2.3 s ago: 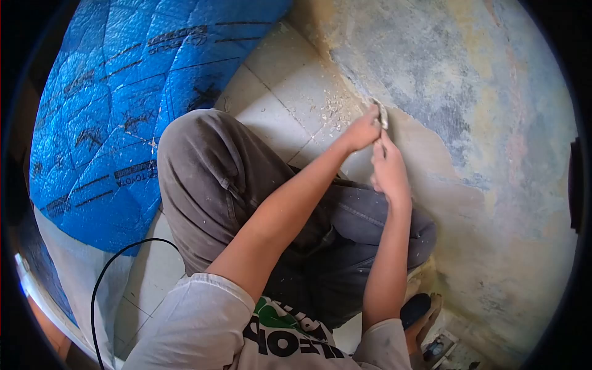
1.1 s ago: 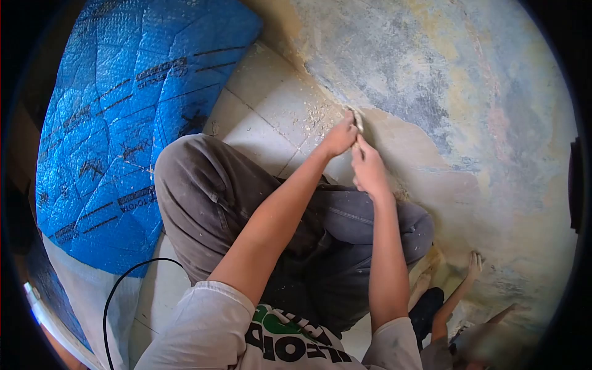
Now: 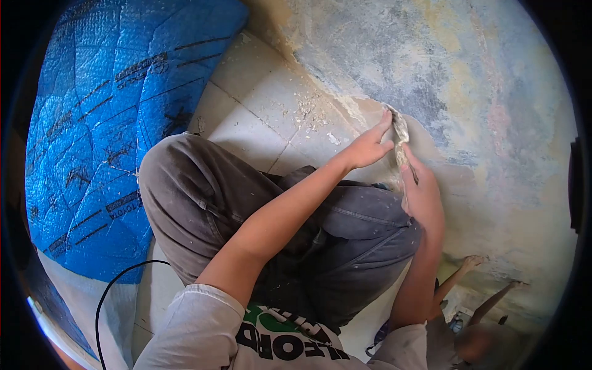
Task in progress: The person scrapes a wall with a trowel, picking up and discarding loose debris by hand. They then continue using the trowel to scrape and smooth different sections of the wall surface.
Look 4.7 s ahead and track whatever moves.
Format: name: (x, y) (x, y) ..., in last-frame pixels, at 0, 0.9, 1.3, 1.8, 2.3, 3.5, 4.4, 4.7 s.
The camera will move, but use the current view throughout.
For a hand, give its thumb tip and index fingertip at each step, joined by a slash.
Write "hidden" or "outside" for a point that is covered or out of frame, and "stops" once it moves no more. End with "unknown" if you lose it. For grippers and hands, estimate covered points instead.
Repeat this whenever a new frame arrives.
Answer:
plaster-coated pointed trowel: (402, 136) (395, 130) (394, 131) (379, 125) (380, 125) (366, 124) (375, 120) (365, 120)
left hand: (389, 142)/(387, 112) (384, 141)/(382, 112) (371, 143)/(380, 112) (370, 142)/(376, 108) (369, 137)/(372, 101) (353, 138)/(361, 108) (356, 139)/(364, 106) (359, 138)/(359, 107)
right hand: (404, 170)/(403, 155) (395, 160)/(398, 140) (391, 158)/(394, 142) (382, 149)/(381, 138) (376, 148)/(377, 137) (364, 147)/(366, 132) (375, 144)/(375, 129) (369, 139)/(368, 135)

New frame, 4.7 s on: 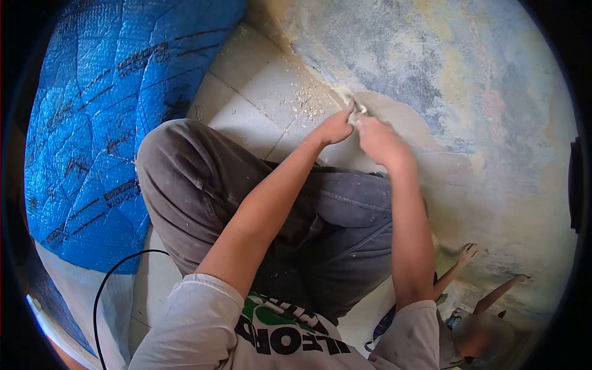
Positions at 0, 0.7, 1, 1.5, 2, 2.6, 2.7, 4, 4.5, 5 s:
plaster-coated pointed trowel: (361, 108) (373, 126) (358, 119) (355, 111) (342, 109) (336, 104) (341, 104) (344, 110) (349, 117) (342, 113)
left hand: (355, 126)/(355, 96) (358, 132)/(359, 100) (349, 127)/(344, 100) (357, 112)/(350, 107) (347, 118)/(344, 108) (344, 112)/(341, 94) (346, 113)/(343, 95) (346, 117)/(345, 106) (354, 123)/(356, 111) (345, 122)/(348, 111)
right hand: (365, 126)/(364, 122) (369, 157)/(371, 138) (358, 141)/(360, 124) (347, 143)/(351, 127) (338, 137)/(340, 124) (332, 133)/(334, 119) (333, 134)/(336, 119) (337, 138)/(339, 123) (337, 144)/(341, 132) (334, 142)/(337, 128)

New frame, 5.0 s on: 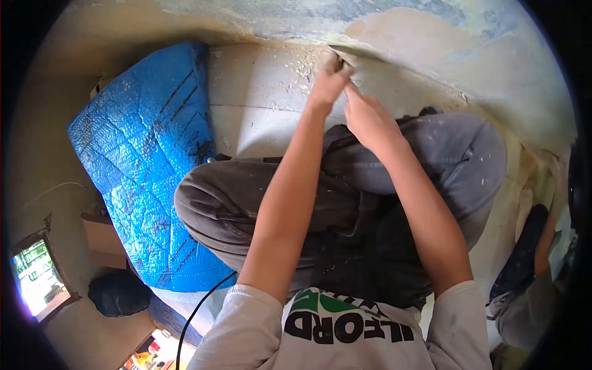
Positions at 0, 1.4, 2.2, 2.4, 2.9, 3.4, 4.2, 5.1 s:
plaster-coated pointed trowel: (341, 63) (329, 58) (434, 79) (439, 57) (440, 47) (442, 47) (338, 54) (333, 23)
pale plaster flakes: hidden hidden hidden (335, 77) hidden hidden (276, 50) (273, 64)
left hand: (354, 69)/(354, 55) (339, 63)/(335, 49) (364, 93)/(365, 70) (374, 112)/(374, 83) (296, 85)/(270, 74) (319, 81)/(317, 67) (271, 56)/(271, 56) (249, 59)/(275, 43)
right hand: (347, 102)/(347, 82) (335, 96)/(337, 83) (474, 118)/(458, 87) (468, 111)/(457, 81) (471, 99)/(466, 73) (472, 97)/(468, 73) (371, 103)/(383, 96) (349, 91)/(358, 78)

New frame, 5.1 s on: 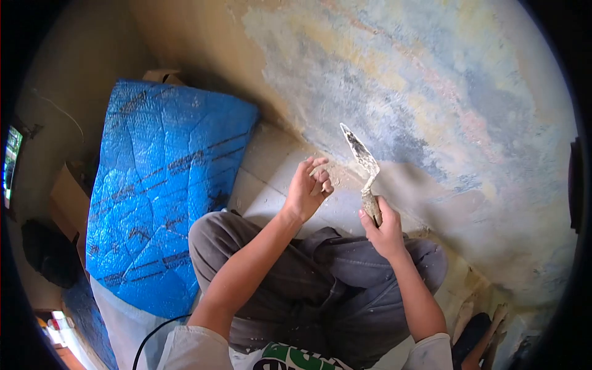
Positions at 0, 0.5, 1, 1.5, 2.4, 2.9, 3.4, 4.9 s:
plaster-coated pointed trowel: (370, 167) (346, 180) (339, 182) (318, 188) (355, 177) (365, 170) (346, 185) (383, 202)
pale plaster flakes: (319, 172) (314, 180) (310, 183) (312, 183) (315, 185) (313, 188) (314, 185) (335, 207)
left hand: (309, 161)/(327, 159) (284, 152)/(322, 146) (282, 155)/(316, 150) (283, 157)/(320, 151) (284, 155)/(323, 151) (283, 155)/(322, 150) (281, 151)/(324, 144) (298, 163)/(352, 164)
right hand: (361, 212)/(368, 205) (343, 223)/(351, 210) (338, 222)/(346, 212) (328, 228)/(335, 216) (343, 221)/(349, 208) (349, 212)/(354, 208) (350, 210)/(363, 199) (393, 218)/(417, 198)

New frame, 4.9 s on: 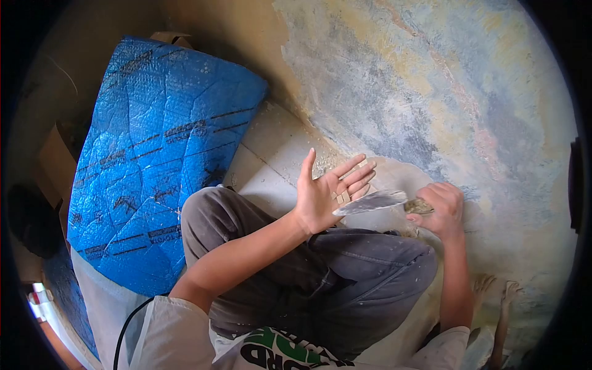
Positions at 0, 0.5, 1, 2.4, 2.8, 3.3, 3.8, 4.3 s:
plaster-coated pointed trowel: (392, 199) (388, 201) (380, 204) (395, 172) (410, 160) (407, 167) (400, 169) (352, 147)
left hand: (313, 147)/(365, 156) (316, 150)/(364, 161) (319, 155)/(369, 167) (331, 149)/(334, 147) (312, 193)/(315, 169) (323, 201)/(328, 192) (313, 152)/(332, 155) (294, 147)/(335, 141)
right hand: (400, 217)/(424, 200) (399, 217)/(423, 203) (392, 221)/(416, 209) (396, 195)/(407, 196) (410, 190)/(415, 197) (409, 199)/(413, 202) (404, 198)/(409, 202) (351, 192)/(356, 178)

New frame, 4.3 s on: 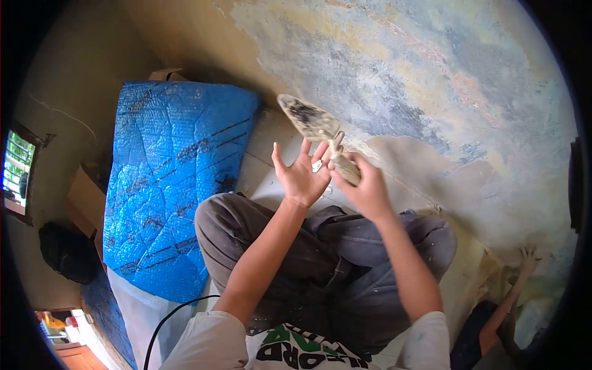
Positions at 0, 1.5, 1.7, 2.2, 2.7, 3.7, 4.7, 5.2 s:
plaster-coated pointed trowel: (327, 129) (324, 132) (309, 144) (279, 137) (256, 159) (254, 150) (263, 156) (269, 144)
small white plaster chip: (316, 166) (294, 167) (292, 165) (261, 153) (256, 154) (245, 158) (250, 158) (253, 158)
left hand: (275, 143)/(317, 130) (254, 143)/(291, 122) (250, 143)/(288, 118) (205, 147)/(241, 106) (191, 155)/(223, 106) (192, 155)/(228, 105) (218, 151)/(253, 111) (203, 153)/(236, 107)
right hand: (334, 173)/(340, 159) (338, 185)/(339, 154) (332, 194)/(330, 163) (302, 207)/(293, 163) (274, 230)/(266, 189) (267, 226)/(262, 185) (274, 217)/(268, 181) (275, 225)/(272, 182)

